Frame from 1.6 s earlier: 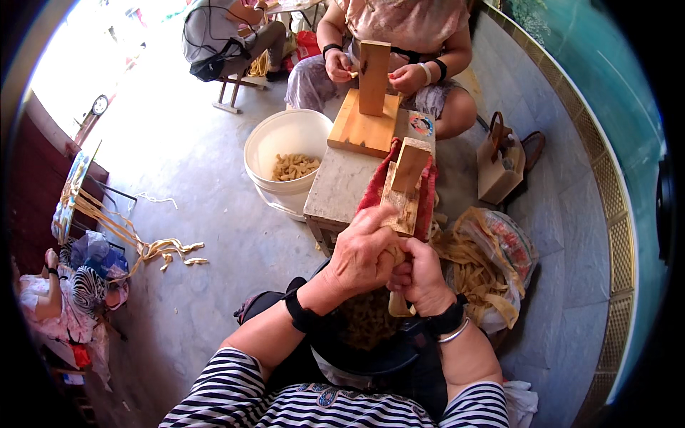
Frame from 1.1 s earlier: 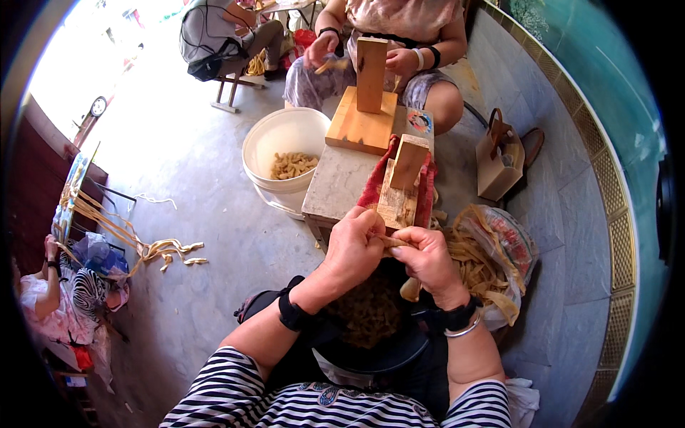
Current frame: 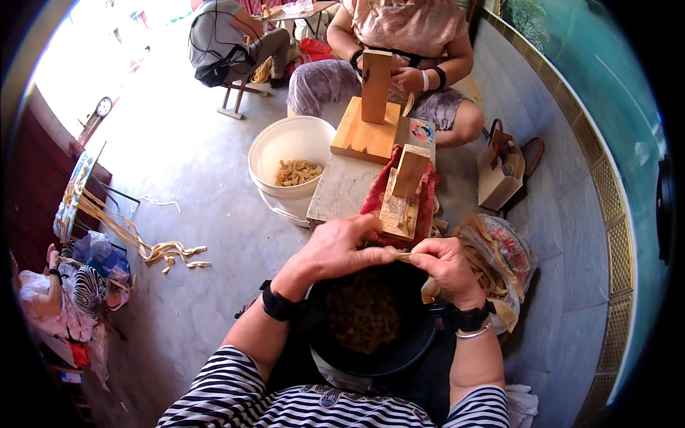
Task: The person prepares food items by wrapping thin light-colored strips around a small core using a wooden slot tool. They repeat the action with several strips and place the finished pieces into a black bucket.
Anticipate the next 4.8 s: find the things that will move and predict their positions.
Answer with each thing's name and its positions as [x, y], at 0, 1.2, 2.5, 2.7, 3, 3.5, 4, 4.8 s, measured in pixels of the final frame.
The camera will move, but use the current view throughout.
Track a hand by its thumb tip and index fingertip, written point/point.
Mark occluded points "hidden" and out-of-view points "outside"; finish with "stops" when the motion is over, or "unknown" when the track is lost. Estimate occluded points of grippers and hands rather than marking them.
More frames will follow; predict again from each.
pale yellow tofu skin strip: [402, 256] [380, 219] [393, 254] [393, 251] [400, 238] [406, 250] [405, 254] [394, 258]
left hand: [391, 253]/[377, 247] [386, 218]/[401, 225] [379, 247]/[383, 245] [378, 248]/[379, 241] [391, 252]/[384, 245] [378, 243]/[364, 261] [387, 258]/[379, 260] [396, 234]/[396, 244]
right hand: [410, 257]/[410, 263] [394, 232]/[385, 248] [393, 257]/[392, 259] [390, 255]/[389, 250] [406, 238]/[402, 251] [431, 253]/[428, 256] [423, 251]/[424, 253] [398, 227]/[391, 246]

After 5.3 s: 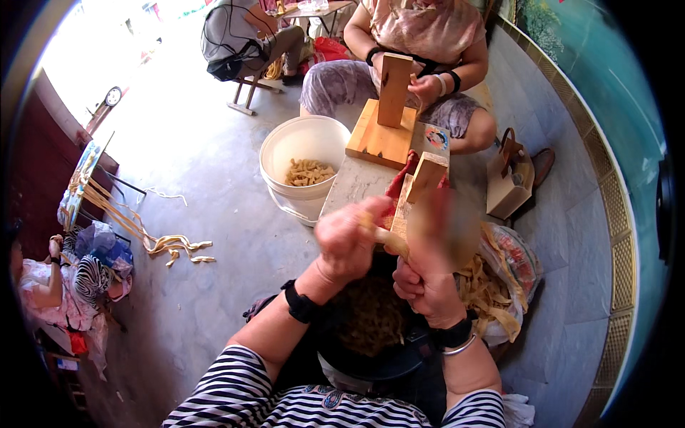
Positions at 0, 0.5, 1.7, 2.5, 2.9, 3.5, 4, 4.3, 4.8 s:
pale yellow tofu skin strip: [390, 239] [419, 245] [414, 255] [416, 259] [418, 268] [416, 212] [433, 270] [390, 234] [407, 250]
left hand: [372, 219]/[381, 208] [394, 255]/[406, 248] [403, 248]/[388, 265] [408, 252]/[386, 280] [400, 271]/[397, 255] [406, 217]/[401, 206] [411, 255]/[393, 248] [380, 211]/[395, 222] [411, 251]/[417, 231]
right hand: [408, 254]/[395, 254] [417, 246]/[411, 266] [427, 260]/[422, 258] [433, 262]/[430, 265] [431, 269]/[431, 271] [429, 213]/[431, 218] [427, 225]/[427, 244] [400, 245]/[391, 261] [405, 251]/[401, 251]

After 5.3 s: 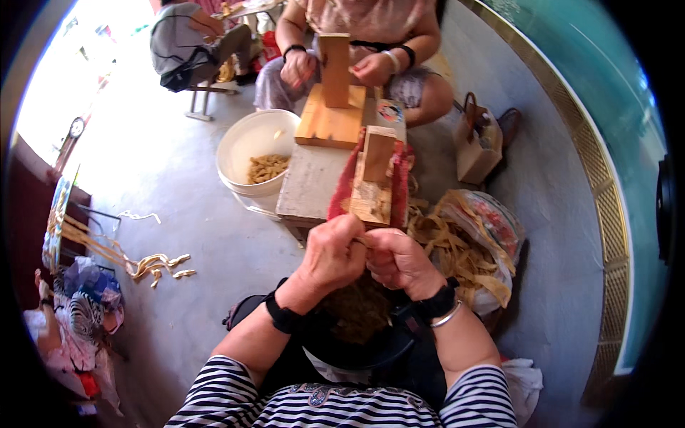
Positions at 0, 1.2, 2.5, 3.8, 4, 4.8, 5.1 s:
pale yellow tofu skin strip: [364, 243] [384, 232] [344, 216] [366, 245] [360, 240] [377, 236] [379, 241]
left hand: [352, 237]/[357, 234] [360, 228]/[352, 241] [336, 195]/[357, 206] [356, 240]/[360, 239] [344, 234]/[347, 234] [378, 252]/[365, 248] [354, 230]/[348, 257]
right hand: [370, 235]/[376, 247] [405, 232]/[403, 237] [360, 228]/[352, 244] [371, 243]/[373, 251] [358, 244]/[358, 235] [380, 226]/[374, 239] [399, 241]/[398, 247]

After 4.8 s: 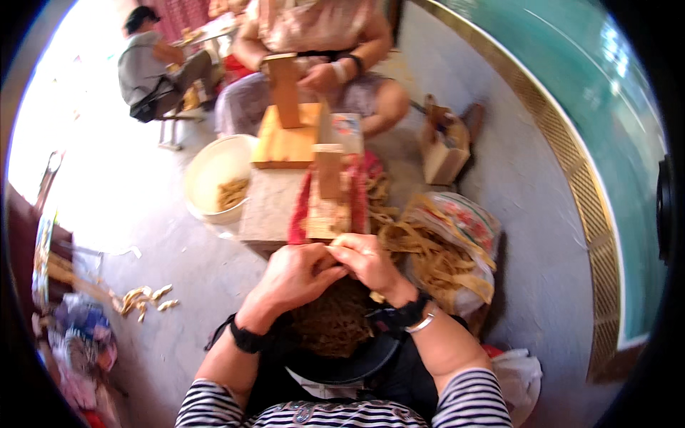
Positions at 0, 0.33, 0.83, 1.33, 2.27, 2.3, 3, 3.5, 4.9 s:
pale yellow tofu skin strip: [335, 253] [334, 258] [338, 264] [332, 205] [320, 255] [321, 253] [327, 260] [332, 249] [335, 206]
left hand: [338, 268]/[325, 266] [306, 250]/[305, 278] [329, 270]/[324, 269] [317, 211]/[312, 208] [310, 246]/[316, 226] [319, 249]/[325, 228] [315, 254]/[315, 253] [327, 251]/[316, 250] [319, 213]/[314, 207]
right hand: [337, 243]/[333, 256] [356, 255]/[356, 261] [346, 258]/[353, 261] [343, 206]/[348, 210] [316, 257]/[308, 252] [318, 257]/[312, 249] [326, 262]/[328, 263] [345, 245]/[335, 241] [351, 205]/[353, 214]

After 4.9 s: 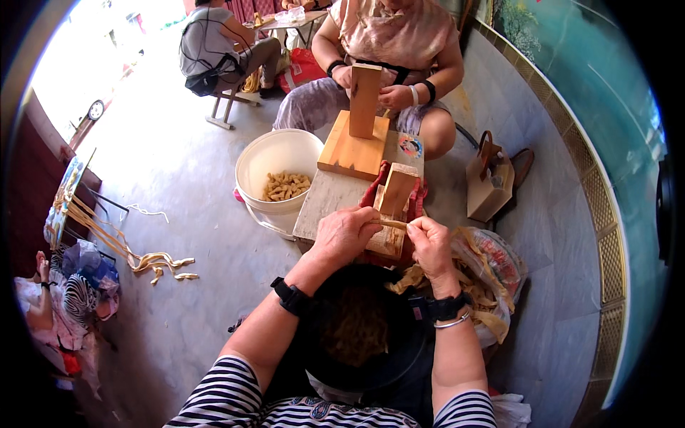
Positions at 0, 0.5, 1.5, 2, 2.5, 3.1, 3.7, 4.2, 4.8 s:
pale yellow tofu skin strip: [394, 224] [403, 231] [388, 253] [384, 276] [391, 265] [394, 268] [431, 253] [445, 231] [376, 318]
left hand: [379, 227]/[374, 220] [375, 240]/[359, 238] [383, 259]/[392, 245] [364, 269]/[376, 266] [374, 258]/[370, 257] [362, 259]/[348, 276] [384, 274]/[375, 276] [398, 314]/[405, 279] [342, 221]/[355, 241]
right hand: [409, 226]/[409, 235] [409, 226]/[413, 233] [382, 260]/[377, 252] [382, 276]/[383, 284] [400, 261]/[392, 262] [415, 266]/[413, 270] [439, 250]/[418, 234] [435, 250]/[420, 265] [362, 274]/[366, 293]

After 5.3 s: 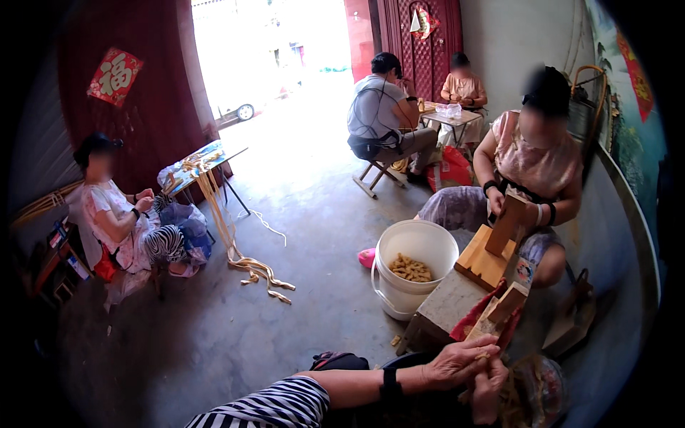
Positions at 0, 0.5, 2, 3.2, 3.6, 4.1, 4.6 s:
pale yellow tofu skin strip: [471, 387] [481, 354] [484, 364] [492, 326] [518, 337] [495, 327] [492, 324]
left hand: [482, 358]/[493, 347] [467, 358]/[470, 354] [480, 356]/[462, 363] [482, 326]/[480, 321] [480, 353]/[474, 343] [484, 325]/[486, 313] [480, 323]/[481, 311]
right hand: [478, 361]/[475, 356] [480, 356]/[471, 365] [495, 358]/[485, 366] [504, 328]/[503, 331] [513, 333]/[511, 336] [507, 328]/[505, 329] [505, 326]/[503, 326]

